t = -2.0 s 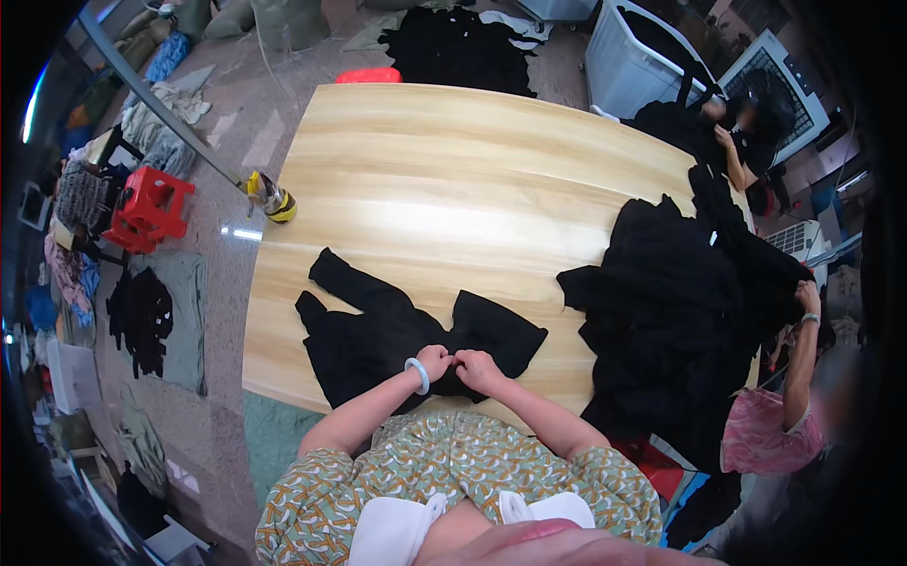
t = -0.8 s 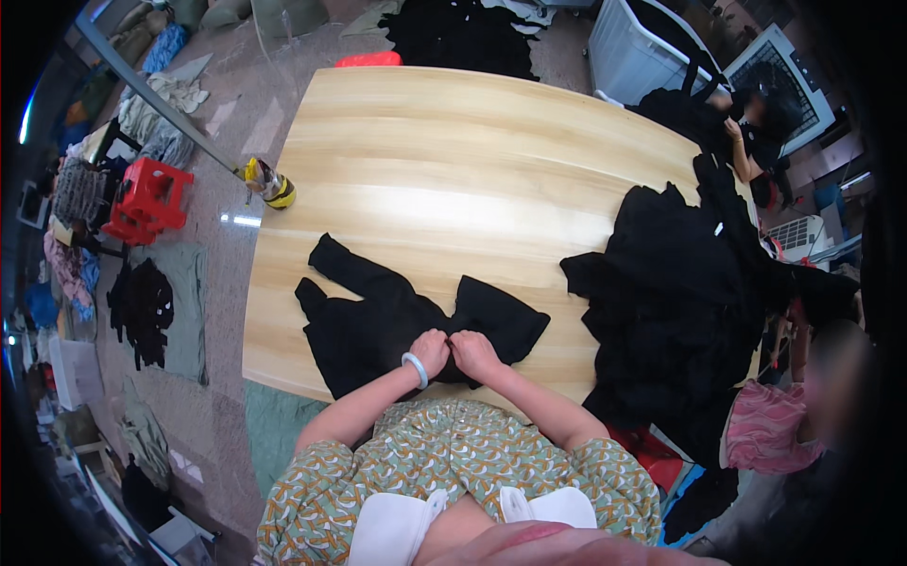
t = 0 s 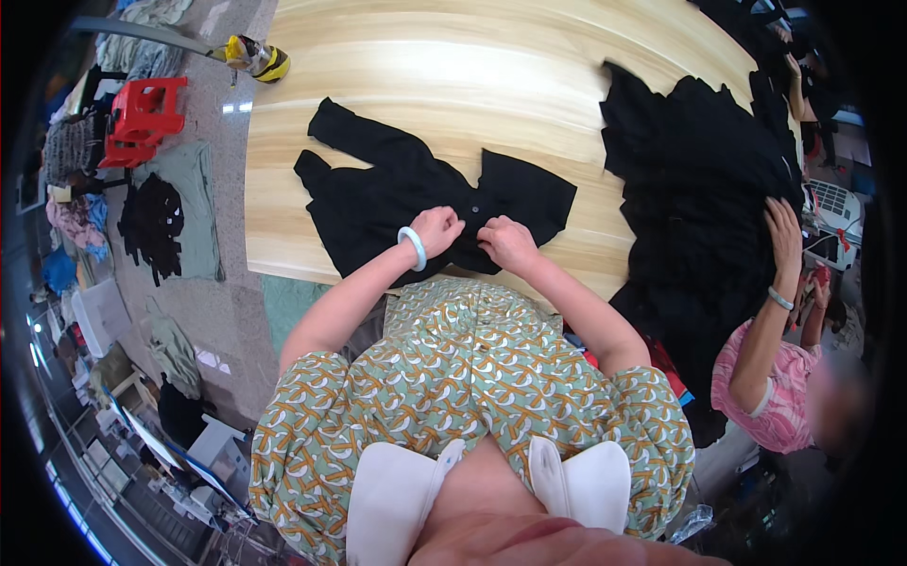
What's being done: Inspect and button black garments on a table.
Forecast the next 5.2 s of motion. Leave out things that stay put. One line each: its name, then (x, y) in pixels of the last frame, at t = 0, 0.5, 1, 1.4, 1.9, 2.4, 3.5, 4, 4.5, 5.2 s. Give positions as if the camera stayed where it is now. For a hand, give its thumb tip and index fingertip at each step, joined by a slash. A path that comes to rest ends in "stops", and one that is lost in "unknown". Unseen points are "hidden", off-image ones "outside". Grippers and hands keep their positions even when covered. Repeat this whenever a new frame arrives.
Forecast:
black button-up garment: (428, 200) (431, 199) (431, 195) (432, 192) (423, 196) (421, 199) (413, 190) (405, 196) (412, 195) (403, 201)
left hand: (461, 224)/(452, 225) (474, 216)/(464, 213) (469, 207)/(463, 212) (467, 209)/(461, 215) (473, 214)/(471, 219) (482, 234)/(472, 223) (463, 201)/(467, 198) (462, 214)/(461, 210) (460, 197)/(450, 206) (471, 210)/(463, 209)
right hand: (483, 245)/(484, 240) (489, 237)/(485, 234) (488, 224)/(479, 220) (491, 223)/(485, 219) (484, 223)/(483, 218) (487, 224)/(490, 228) (482, 207)/(482, 207) (477, 222)/(477, 216) (503, 227)/(493, 214) (487, 247)/(489, 238)

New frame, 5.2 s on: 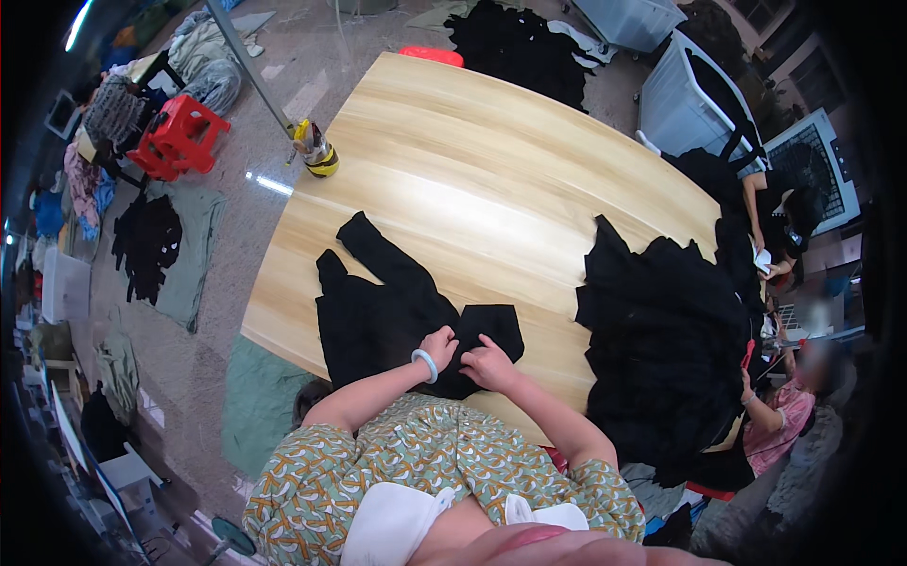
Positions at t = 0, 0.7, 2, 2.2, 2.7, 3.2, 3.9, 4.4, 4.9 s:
black button-up garment: (401, 320) (408, 324) (421, 330) (420, 328) (416, 324) (427, 333) (415, 340) (545, 218) hidden
left hand: (457, 341)/(450, 339) (451, 350)/(445, 346) (457, 361)/(454, 357) (461, 360)/(456, 360) (451, 360)/(451, 358) (441, 344)/(431, 327) (402, 371)/(418, 325) (411, 364)/(406, 348) (428, 366)/(421, 353)
right hand: (466, 373)/(469, 366) (490, 354)/(488, 350) (463, 367)/(467, 366) (467, 366)/(471, 365) (461, 362)/(460, 349) (562, 305)/(556, 306) (451, 378)/(448, 360) (587, 162)/(585, 158) (657, 303)/(673, 264)

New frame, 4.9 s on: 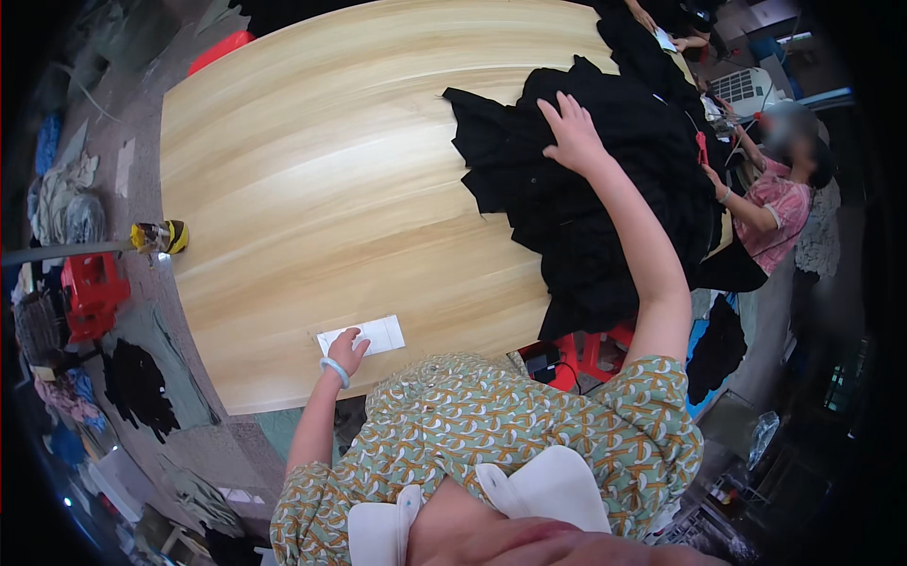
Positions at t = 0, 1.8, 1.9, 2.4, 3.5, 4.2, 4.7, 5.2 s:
black button-up garment: hidden (306, 353) (295, 403) (329, 300) (265, 349) stops
black button-up garment: hidden hidden hidden hidden (524, 209) (532, 133) (320, 301) (352, 283)
left hand: (368, 342)/(357, 332) (401, 267)/(386, 242) (398, 270)/(383, 245) (343, 330)/(330, 311) (446, 199)/(453, 191) (367, 239)/(383, 245) (233, 257)/(273, 231) (365, 383)/(355, 373)
right hand: (550, 151)/(543, 100) (410, 242)/(356, 164) (346, 364)/(258, 302) (463, 269)/(457, 266) (495, 230)/(504, 215) (435, 170)/(437, 152) (436, 286)/(385, 276) (454, 271)/(439, 257)

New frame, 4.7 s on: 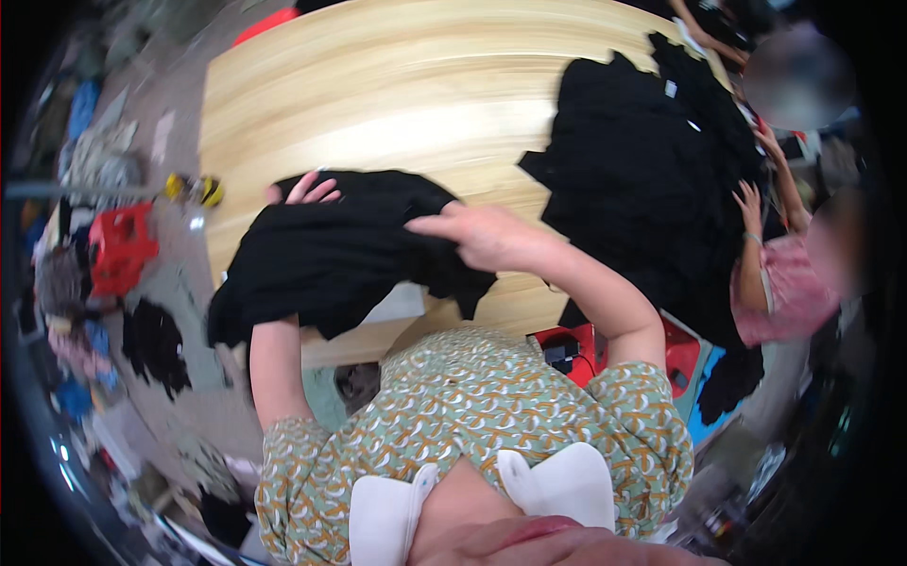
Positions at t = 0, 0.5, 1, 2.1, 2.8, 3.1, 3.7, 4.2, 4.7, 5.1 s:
black button-up garment: (347, 248) (382, 246) (393, 247) (380, 260) (377, 251) (378, 247) (389, 243) (383, 248) (382, 250) (379, 255)
left hand: (267, 200)/(309, 180) (382, 351)/(374, 340) (405, 273)/(403, 260) (432, 263)/(418, 268) (418, 253)/(419, 260) (416, 254)/(415, 258) (411, 261)/(408, 264) (407, 272)/(407, 270) (403, 269)/(405, 265) (406, 290)/(403, 284)
right hand: (466, 243)/(415, 228) (485, 245)/(471, 229) (446, 255)/(447, 248) (445, 282)/(440, 281) (430, 257)/(427, 252) (430, 260)/(426, 257) (421, 263)/(422, 262) (419, 270)/(419, 268) (420, 265)/(419, 264) (438, 278)/(439, 273)

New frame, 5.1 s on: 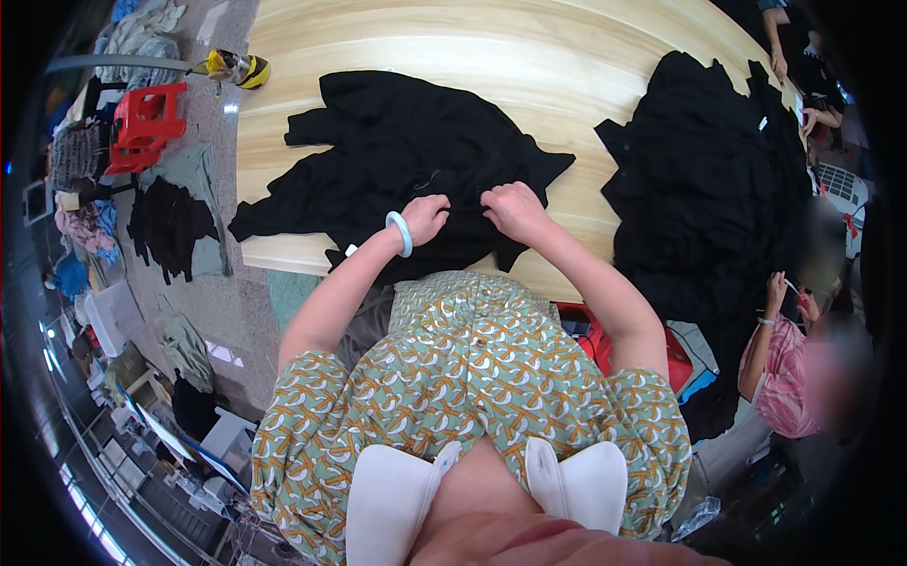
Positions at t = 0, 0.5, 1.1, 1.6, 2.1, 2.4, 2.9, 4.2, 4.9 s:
left hand: (449, 214)/(447, 207) (482, 173)/(471, 173) (482, 173)/(479, 177) (483, 181)/(478, 183) (474, 180)/(472, 178) (467, 178)/(470, 175) (464, 170)/(458, 183) (495, 162)/(493, 167) (494, 187)/(485, 187)
right hand: (488, 212)/(491, 208) (495, 192)/(493, 189) (496, 180)/(495, 177) (492, 182)/(493, 182) (487, 184)/(490, 186) (486, 178)/(485, 174) (505, 204)/(505, 197) (505, 177)/(504, 169) (501, 190)/(502, 188)

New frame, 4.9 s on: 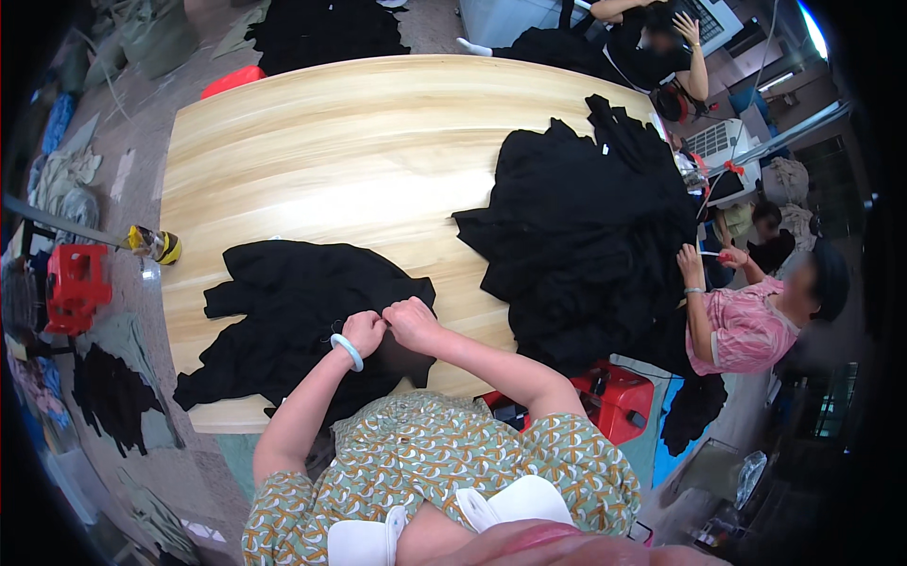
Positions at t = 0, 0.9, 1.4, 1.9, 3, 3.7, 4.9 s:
black button-up garment: (238, 351) (238, 351) (238, 351) (238, 351) (238, 351) (318, 314) (339, 322)
black button-up garment: (337, 318) (343, 321) (338, 325) (408, 341) hidden hidden hidden
left hand: (385, 324)/(379, 326) (387, 323)/(386, 322) (383, 329)/(383, 327) (318, 369)/(359, 378) (272, 333)/(284, 339) (334, 282)/(341, 264) (346, 311)/(344, 291)
right hand: (392, 325)/(393, 323) (400, 323)/(400, 322) (394, 338)/(389, 330) (482, 226)/(477, 224) (409, 8)/outside (431, 304)/(423, 293) (447, 294)/(440, 264)

